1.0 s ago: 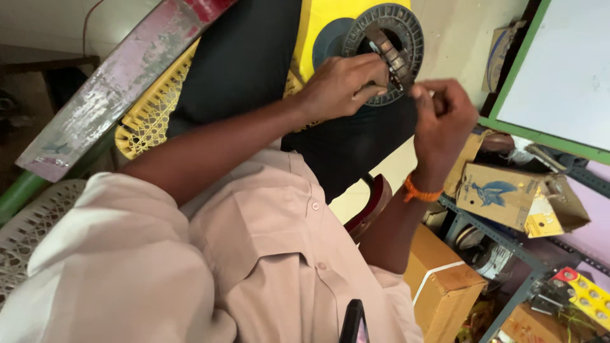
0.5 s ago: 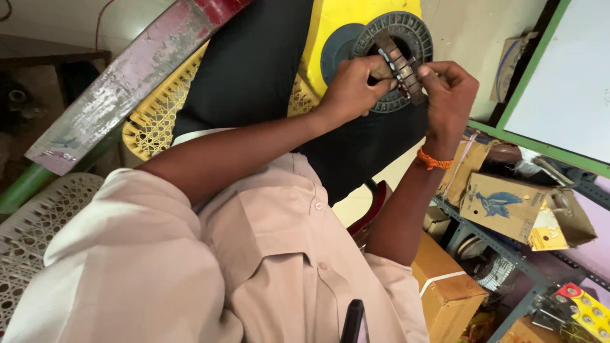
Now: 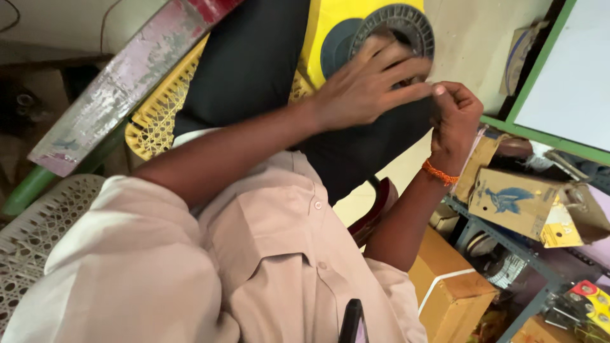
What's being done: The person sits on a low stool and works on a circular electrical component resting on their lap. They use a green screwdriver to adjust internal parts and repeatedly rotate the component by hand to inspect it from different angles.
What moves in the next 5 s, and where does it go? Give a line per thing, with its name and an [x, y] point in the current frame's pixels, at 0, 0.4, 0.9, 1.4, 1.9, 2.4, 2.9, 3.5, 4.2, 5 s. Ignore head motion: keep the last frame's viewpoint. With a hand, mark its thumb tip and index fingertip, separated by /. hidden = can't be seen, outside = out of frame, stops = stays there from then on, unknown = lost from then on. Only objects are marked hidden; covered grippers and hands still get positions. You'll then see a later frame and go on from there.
slotted metal motor stator with shaft: [402, 72] [403, 79] [408, 86] [400, 63] [399, 60] [400, 60] [394, 51] [407, 78] [404, 67] [401, 60]
thin winding wire: [432, 86] [435, 97] [386, 101] [396, 115] [421, 65] [414, 58] [428, 86] [437, 101] [377, 113] [423, 58]
left hand: [400, 90]/[426, 79] [402, 66]/[477, 53] [402, 80]/[443, 81] [379, 100]/[386, 94] [395, 85]/[387, 89] [391, 82]/[385, 88] [402, 92]/[428, 85] [400, 65]/[482, 47] [381, 96]/[387, 91] [394, 81]/[388, 80]
right hand: [438, 88]/[437, 88] [441, 103]/[438, 102] [389, 109]/[392, 104] [405, 120]/[409, 118] [431, 59]/[436, 63] [426, 57]/[428, 60] [434, 89]/[432, 92] [444, 107]/[441, 106] [379, 120]/[383, 116] [433, 51]/[436, 51]

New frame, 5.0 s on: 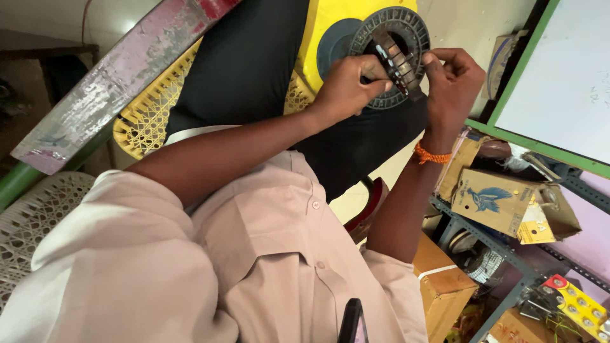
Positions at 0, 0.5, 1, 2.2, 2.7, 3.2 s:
slotted metal motor stator with shaft: [396, 64] [399, 74] [403, 85] [396, 62] [398, 66] [406, 89]
thin winding wire: [417, 63] [427, 92] [429, 109] [413, 73] [418, 75] [438, 108]
left hand: [390, 84]/[383, 83] [403, 95]/[435, 94] [407, 81]/[473, 62] [387, 90]/[381, 89] [392, 80]/[389, 78] [397, 71]/[463, 75]
right hand: [427, 56]/[430, 56] [434, 92]/[432, 96] [435, 114]/[433, 113] [424, 70]/[428, 73] [426, 72]/[427, 73] [446, 108]/[443, 109]

